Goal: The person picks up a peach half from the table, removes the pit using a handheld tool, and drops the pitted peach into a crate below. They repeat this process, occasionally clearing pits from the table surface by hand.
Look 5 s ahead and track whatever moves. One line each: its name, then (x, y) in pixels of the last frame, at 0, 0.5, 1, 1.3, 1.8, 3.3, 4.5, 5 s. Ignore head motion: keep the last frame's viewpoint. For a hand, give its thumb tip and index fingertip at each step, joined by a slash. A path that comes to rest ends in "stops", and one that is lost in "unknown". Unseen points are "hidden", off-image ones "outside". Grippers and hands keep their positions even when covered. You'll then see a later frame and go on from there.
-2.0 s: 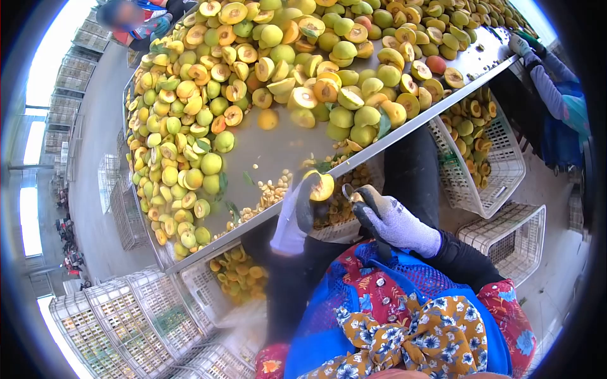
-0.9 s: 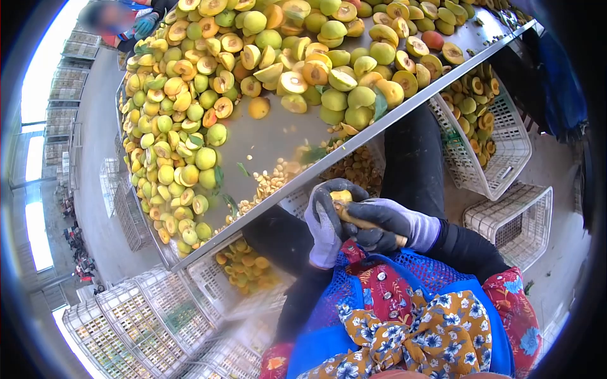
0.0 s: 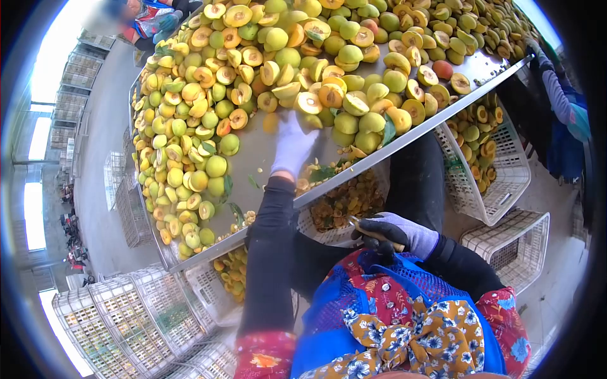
wooden-handled pitting tool: (376, 235) (350, 210) (345, 222) (349, 225) (355, 228) (370, 241) (354, 217) (369, 243)
yellow-green peach half: (309, 120) (323, 198) (329, 213) (335, 215) (339, 220) (332, 223) hidden hidden
red-blushed peach half: (308, 102) (308, 102) (308, 102) (308, 102) (308, 102) (308, 102) (340, 212) (347, 220)
left hand: (315, 129)/(297, 115) (302, 183)/(320, 180) (316, 210)/(324, 201) (317, 212)/(331, 201) (325, 217)/(332, 207) (321, 212)/(329, 205) (319, 195)/(342, 193) (327, 211)/(347, 204)
right hand: (365, 223)/(359, 236) (352, 222)/(357, 215) (341, 235)/(350, 229) (348, 239)/(358, 229) (352, 244)/(356, 236) (363, 224)/(358, 246) (355, 231)/(363, 218) (359, 222)/(363, 245)

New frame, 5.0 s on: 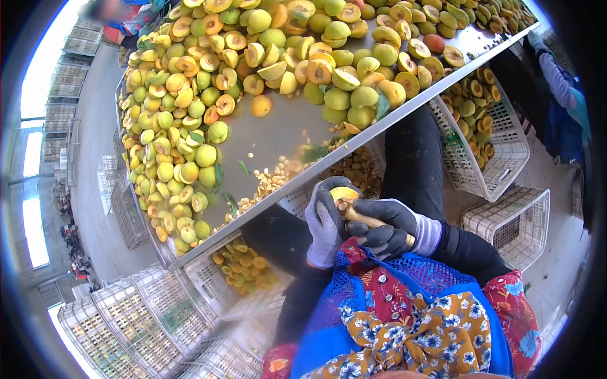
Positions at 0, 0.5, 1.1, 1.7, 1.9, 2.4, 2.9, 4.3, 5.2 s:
wooden-handled pitting tool: (370, 222) (369, 221) (364, 193) (344, 206) (346, 211) (375, 234) (380, 217) (343, 189) (375, 214)
orange peach half: (261, 106) (261, 106) (283, 128) (329, 201) (333, 202) (345, 199) (299, 208) hidden hidden
yellow peach half: (288, 83) (288, 83) (288, 83) (288, 83) (288, 83) (288, 83) (288, 83) (323, 181) (347, 188)
left hand: (323, 190)/(343, 182) (246, 231)/(233, 228) (278, 127)/(281, 118) (310, 183)/(325, 180) (312, 190)/(329, 186) (328, 191)/(342, 189) (278, 198)/(287, 195) (307, 170)/(317, 162) (331, 189)/(351, 174)
right hand: (357, 201)/(364, 224) (354, 210)/(351, 222) (360, 200)/(364, 209) (344, 221)/(354, 207) (345, 226)/(353, 219) (359, 229)/(359, 239) (370, 198)/(365, 220) (342, 204)/(350, 193) (361, 194)/(366, 216)

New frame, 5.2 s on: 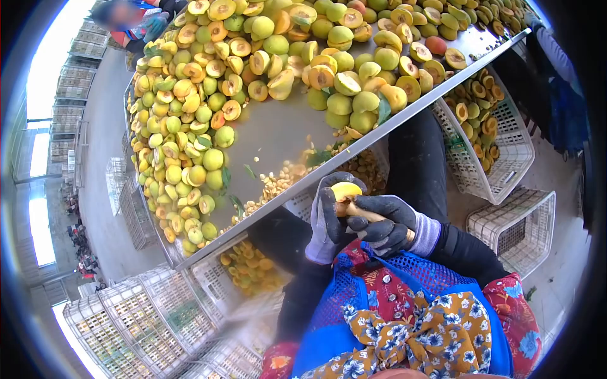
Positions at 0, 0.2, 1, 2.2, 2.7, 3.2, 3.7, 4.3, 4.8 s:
wooden-handled pitting tool: (374, 218) (373, 219) (373, 221) (347, 204) (344, 209) (366, 224) (373, 224) (373, 202) (370, 219)
green peach half: (340, 104) (340, 104) (340, 104) (322, 195) (328, 203) (338, 202) (292, 219) hidden hidden
green peach half: (337, 118) (337, 118) (337, 118) (337, 118) (337, 118) (337, 118) (337, 118) (322, 129) (317, 196)
left hand: (330, 193)/(351, 178) (330, 183)/(349, 175) (249, 245)/(229, 243) (300, 184)/(323, 177) (311, 196)/(326, 185) (317, 201)/(338, 187) (270, 213)/(272, 207) (333, 134)/(316, 119) (290, 182)/(315, 178)
right hand: (360, 198)/(364, 220) (360, 191)/(357, 221) (360, 210)/(360, 224) (349, 218)/(356, 205) (343, 223)/(351, 211) (355, 203)/(356, 227) (358, 210)/(356, 230) (360, 215)/(354, 198) (356, 203)/(345, 204)

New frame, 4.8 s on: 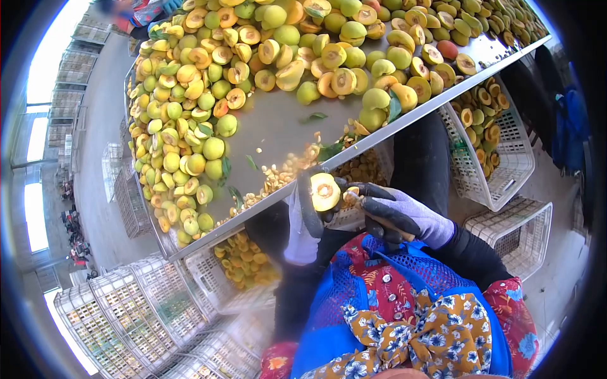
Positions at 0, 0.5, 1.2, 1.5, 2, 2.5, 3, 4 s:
wooden-handled pitting tool: (377, 218) (369, 217) (352, 214) (364, 233) (378, 228) (378, 231) (377, 230) (386, 214)
green peach half: (324, 191) (331, 203) (339, 210) (338, 207) (350, 206) (356, 204) (357, 202) hidden
left hand: (297, 175)/(322, 173) (340, 197)/(335, 187) (322, 201)/(337, 193) (326, 207)/(330, 193) (340, 202)/(348, 193) (346, 196)/(354, 191) (350, 197)/(358, 195) (324, 103)/(308, 81)
right hand: (365, 200)/(352, 201) (361, 205)/(360, 226) (354, 227)/(362, 217) (351, 226)/(351, 235) (363, 209)/(367, 232) (364, 211)/(364, 237) (363, 210)/(365, 235) (375, 200)/(372, 217)

